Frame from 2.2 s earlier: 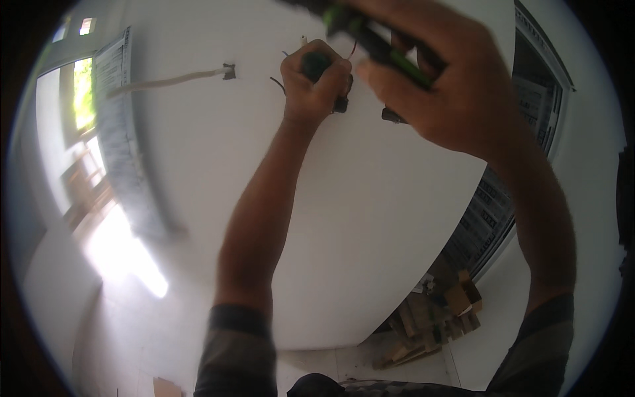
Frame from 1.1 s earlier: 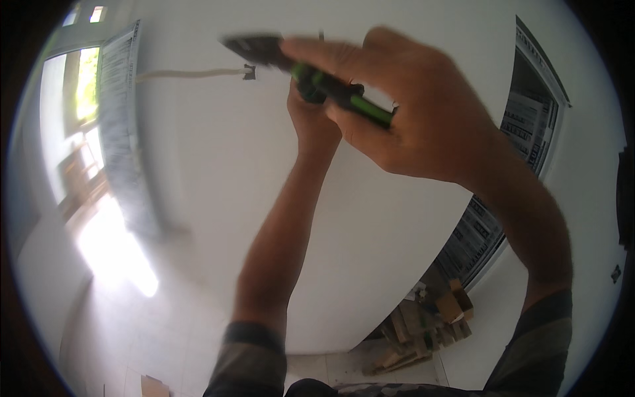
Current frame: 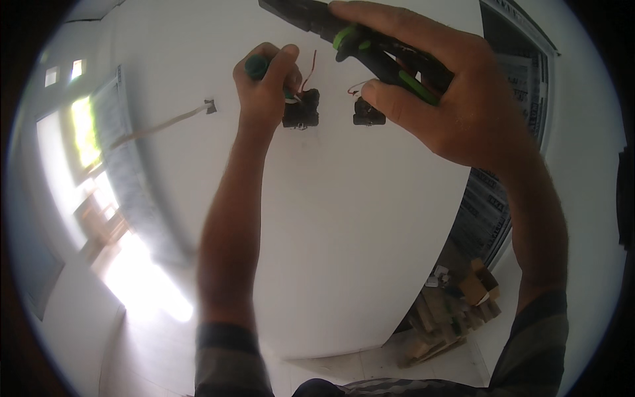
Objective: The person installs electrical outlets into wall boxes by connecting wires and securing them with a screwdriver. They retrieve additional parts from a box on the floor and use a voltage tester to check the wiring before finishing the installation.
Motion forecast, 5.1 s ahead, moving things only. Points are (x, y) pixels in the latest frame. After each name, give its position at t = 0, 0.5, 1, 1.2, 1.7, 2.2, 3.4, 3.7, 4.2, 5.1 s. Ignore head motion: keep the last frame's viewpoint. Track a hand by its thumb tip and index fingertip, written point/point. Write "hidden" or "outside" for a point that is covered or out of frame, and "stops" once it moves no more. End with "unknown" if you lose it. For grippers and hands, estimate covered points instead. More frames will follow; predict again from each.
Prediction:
black and green pliers: (352, 42) (304, 79) (355, 38) (393, 33) (406, 42) (420, 40) (462, 69) (479, 79) (475, 97) (430, 209)
dark green-handled screwdriver: (264, 72) (279, 82) (290, 75) (293, 58) (285, 81) (292, 53) (297, 137) (283, 148) (288, 143) (334, 170)
left hand: (293, 56)/(286, 74) (304, 70)/(303, 79) (324, 63)/(312, 78) (325, 50)/(313, 65) (315, 67)/(304, 84) (333, 52)/(312, 72) (301, 148)/(303, 130) (276, 150)/(278, 130) (292, 148)/(286, 139) (352, 153)/(347, 150)
right hand: (376, 93)/(334, 12) (325, 81)/(297, 47) (381, 78)/(354, 15) (420, 75)/(386, 16) (417, 80)/(396, 10) (413, 70)/outside (456, 97)/(461, 33) (471, 109)/(479, 43) (471, 128)/(479, 74) (428, 237)/(440, 189)

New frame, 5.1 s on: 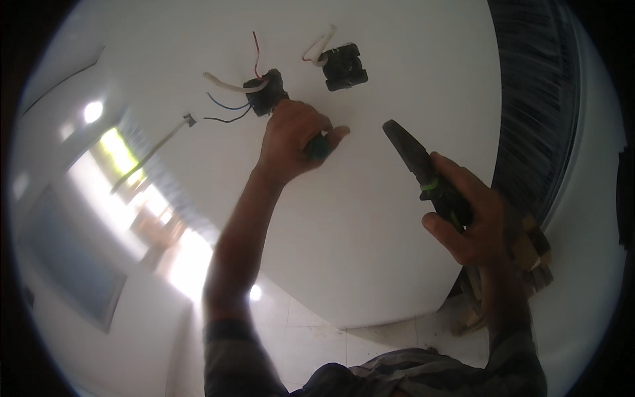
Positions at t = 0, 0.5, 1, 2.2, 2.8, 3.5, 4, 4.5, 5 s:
black and green pliers: (430, 181) (452, 178) (470, 176) (440, 274) (437, 276) (440, 279) (466, 293) (473, 285) (555, 274)
dark green-handled screwdriver: (316, 148) (212, 92) (269, 110) (256, 122) (329, 111) (278, 70) (337, 202) (472, 280) (555, 258)
left hand: (335, 124)/(324, 124) (222, 56)/(234, 68) (282, 125)/(279, 103) (263, 134)/(266, 114) (327, 120)/(329, 87) (292, 81)/(290, 62) (371, 194)/(369, 188) (472, 271)/(469, 276) (392, 322)/(390, 324)

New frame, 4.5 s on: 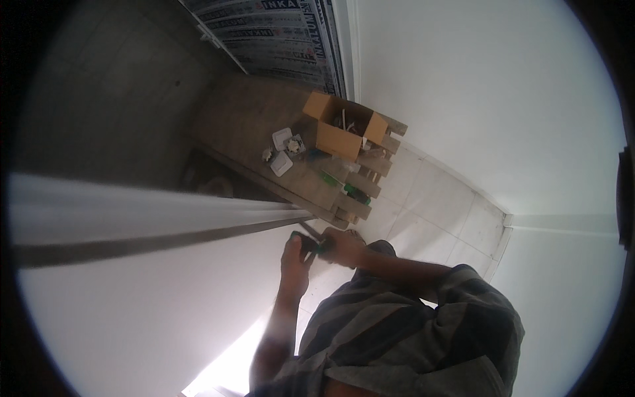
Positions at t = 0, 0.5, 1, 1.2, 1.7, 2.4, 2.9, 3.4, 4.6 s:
black and green pliers: (317, 236) (407, 133) (381, 118) (359, 110) (365, 124) (364, 129) (373, 129) hidden hidden
dark green-handled screwdriver: (310, 243) (395, 127) (371, 119) (350, 112) (363, 129) (352, 143) stops
left hand: (300, 241)/(305, 237) (296, 296)/(296, 296) (305, 333)/(304, 336) (306, 335)/(306, 338) (307, 342)/(307, 346) (305, 346)/(305, 351) (311, 333)/(312, 332) (325, 316)/(321, 318) unknown
right hand: (321, 253)/(322, 238) (390, 135)/(398, 133) (355, 120)/(378, 121) (334, 116)/(356, 116) (364, 133)/(371, 126) (365, 136)/(366, 121) (366, 138)/(373, 123) (362, 145)/(365, 132) (366, 151)/(367, 143)

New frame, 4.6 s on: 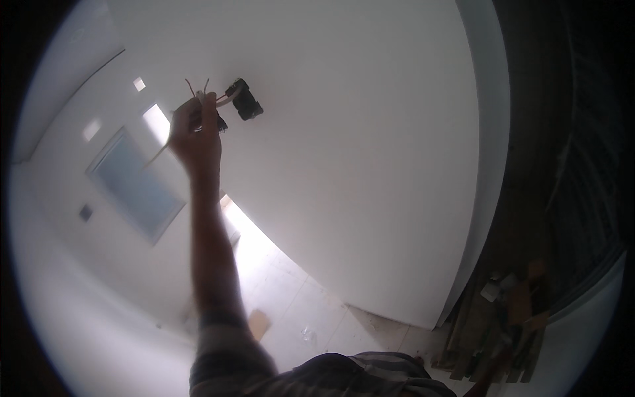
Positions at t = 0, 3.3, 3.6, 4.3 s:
short white cable: (212, 103) hidden hidden (297, 101)
right hand: (502, 354)/(509, 352) (488, 359)/(503, 347) (485, 353)/(495, 350) outside/(458, 396)

